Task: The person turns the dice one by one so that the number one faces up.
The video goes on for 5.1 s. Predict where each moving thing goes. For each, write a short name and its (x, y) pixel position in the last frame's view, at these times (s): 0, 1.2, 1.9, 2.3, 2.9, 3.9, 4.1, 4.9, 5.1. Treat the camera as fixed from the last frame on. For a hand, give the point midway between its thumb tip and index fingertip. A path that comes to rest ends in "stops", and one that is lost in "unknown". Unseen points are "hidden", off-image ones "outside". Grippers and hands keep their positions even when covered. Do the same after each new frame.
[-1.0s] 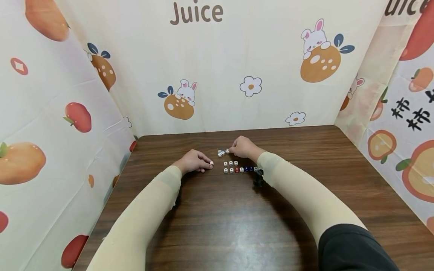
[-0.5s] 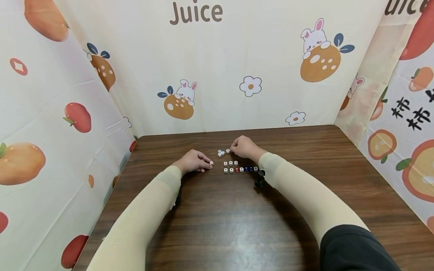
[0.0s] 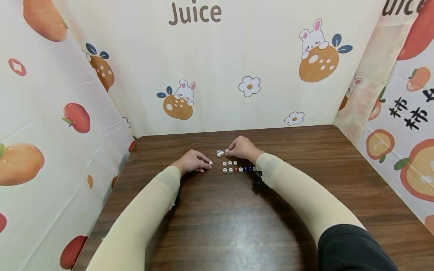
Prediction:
small white die: (227, 151) (231, 151) (240, 158) (241, 161) stops
right hand: (227, 155) (232, 155) (241, 161) (242, 165) (242, 166) (240, 159) (236, 156) (224, 154) (224, 154)

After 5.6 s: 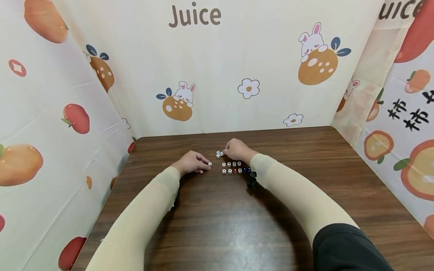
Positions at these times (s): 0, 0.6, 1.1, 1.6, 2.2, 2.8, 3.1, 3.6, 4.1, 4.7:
small white die: (221, 154) (221, 155) (222, 155) (222, 155) (223, 155) (222, 155) (225, 153) (241, 153) (245, 159) (244, 162)
right hand: (226, 155) (224, 154) (225, 156) (225, 155) (224, 156) (223, 158) (226, 156) (242, 157) (246, 163) (247, 165)

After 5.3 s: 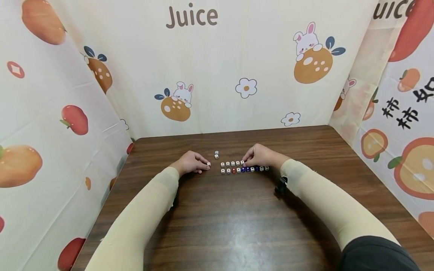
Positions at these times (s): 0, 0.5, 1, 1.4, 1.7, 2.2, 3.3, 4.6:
right hand: (245, 165) (245, 162) (237, 155) (224, 154) (217, 151) stops

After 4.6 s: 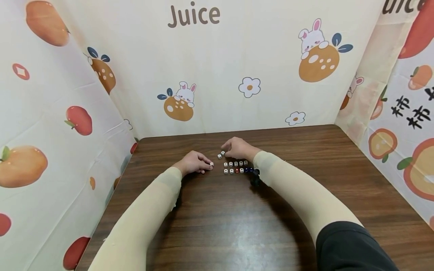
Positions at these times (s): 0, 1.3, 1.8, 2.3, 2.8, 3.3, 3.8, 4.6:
small white die: (222, 153) (244, 150) (252, 158) (251, 161) stops
right hand: (223, 153) (246, 153) (253, 162) (253, 165) (253, 165) (253, 166) (253, 166) (254, 160)

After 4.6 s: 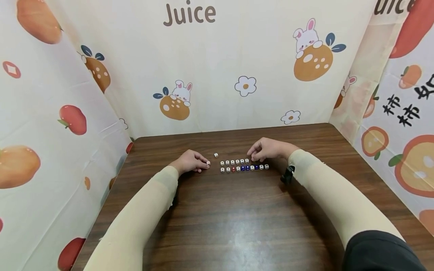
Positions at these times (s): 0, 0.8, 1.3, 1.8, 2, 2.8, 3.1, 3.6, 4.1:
right hand: (250, 159) (223, 153) (214, 154) (217, 155) stops

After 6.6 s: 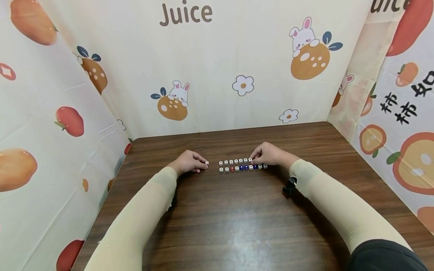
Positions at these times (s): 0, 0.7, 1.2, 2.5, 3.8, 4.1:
right hand: (252, 163) (252, 163) (253, 162) (253, 162) (259, 157) (265, 159)

